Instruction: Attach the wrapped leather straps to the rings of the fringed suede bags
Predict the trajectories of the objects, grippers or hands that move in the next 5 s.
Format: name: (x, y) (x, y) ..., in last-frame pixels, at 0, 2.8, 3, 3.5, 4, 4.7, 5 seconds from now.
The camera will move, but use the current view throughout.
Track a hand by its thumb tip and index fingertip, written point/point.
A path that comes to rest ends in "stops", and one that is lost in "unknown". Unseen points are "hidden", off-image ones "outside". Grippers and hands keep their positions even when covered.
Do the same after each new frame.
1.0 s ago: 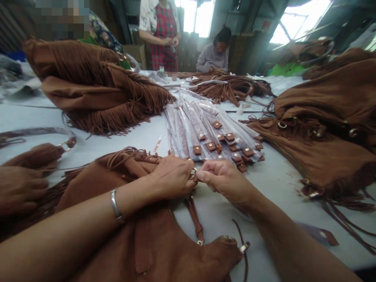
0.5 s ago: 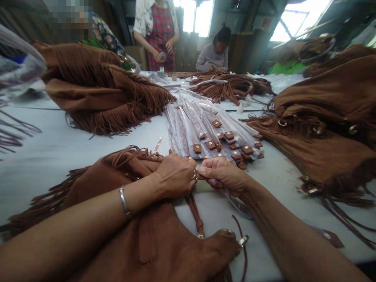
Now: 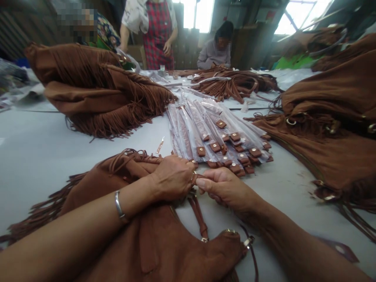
brown fringed suede bag: (141, 223) (79, 228) (84, 251) (84, 251) (84, 251) (101, 213) (100, 202)
plastic-wrapped leather strap: (250, 219) (234, 220) (236, 240) (219, 231) (202, 228) (238, 192) (242, 192)
right hand: (196, 179)/(202, 192) (212, 176)/(206, 176) (222, 191)/(218, 185) (211, 223)/(212, 227) (202, 254)/(188, 246) (223, 216)/(230, 228) (226, 218)/(228, 228)

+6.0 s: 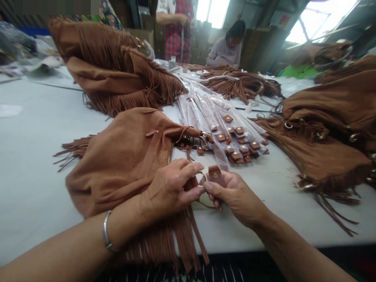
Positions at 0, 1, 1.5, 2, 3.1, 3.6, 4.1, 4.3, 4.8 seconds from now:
brown fringed suede bag: (123, 164) (128, 165) (146, 156) (164, 146) (117, 163) (118, 164) (119, 165) (125, 169) (123, 167)
plastic-wrapped leather strap: (222, 161) (237, 160) (241, 163) (245, 167) (219, 150) (222, 153) (225, 155) (226, 156) (221, 153)
left hand: (202, 185)/(204, 170) (201, 190)/(201, 180) unknown

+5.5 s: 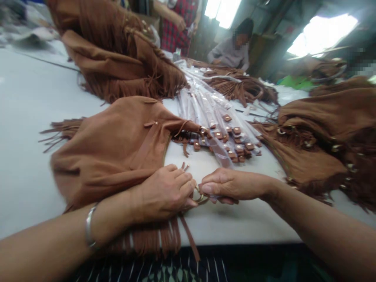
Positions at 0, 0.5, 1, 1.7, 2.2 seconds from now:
plastic-wrapped leather strap: (222, 157) (229, 162) (237, 167) (219, 177) (225, 161)

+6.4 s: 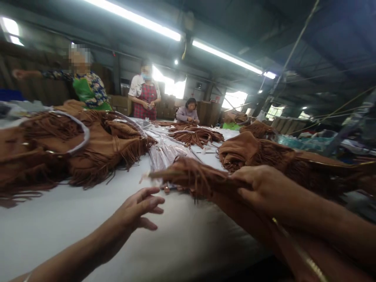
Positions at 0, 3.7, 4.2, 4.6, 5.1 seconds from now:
brown fringed suede bag: hidden (140, 209) (144, 206) (146, 204) (182, 258)

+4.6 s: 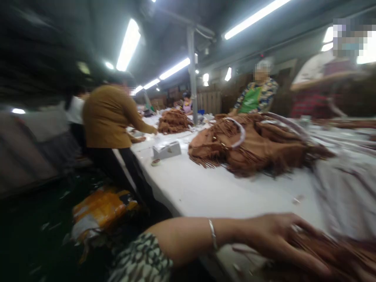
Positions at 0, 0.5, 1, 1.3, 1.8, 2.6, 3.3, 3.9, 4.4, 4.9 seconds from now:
brown fringed suede bag: (335, 259) hidden hidden hidden outside outside outside outside outside outside
left hand: outside/(332, 260) outside/(354, 274) outside outside outside/(358, 280) (351, 270)/(358, 256) (347, 274)/(353, 259) (344, 278)/(341, 261) (350, 281)/(336, 276) (346, 274)/(328, 268)
right hand: (314, 222)/(309, 231) (357, 259)/outside outside outside outside outside (366, 246)/outside (356, 249)/outside (353, 253)/outside (355, 254)/outside

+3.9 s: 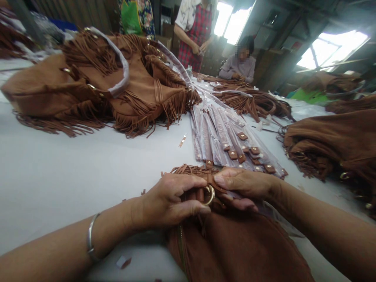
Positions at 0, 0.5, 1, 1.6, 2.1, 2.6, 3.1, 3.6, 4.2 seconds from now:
brown fringed suede bag: (238, 243) (240, 242) (232, 243) (238, 246) (200, 182) (204, 231) (241, 271) (254, 245) (245, 261)
plastic-wrapped leather strap: (276, 218) (277, 218) (274, 220) (227, 195) (363, 257) outside outside outside hidden
left hand: (207, 210)/(207, 195) (210, 211)/(203, 208) (209, 209)/(199, 208) (208, 216)/(213, 195) (218, 216)/(219, 200) (210, 216)/(212, 191) (203, 214)/(209, 190) (209, 223)/(215, 198) (201, 206)/(204, 175)
right hand: (216, 178)/(227, 198) (213, 180)/(226, 200) (214, 182)/(225, 203) (223, 201)/(245, 212) (230, 221)/(253, 229) (212, 211)/(221, 229) (220, 206)/(222, 225) (233, 212)/(229, 225) (222, 214)/(226, 234)

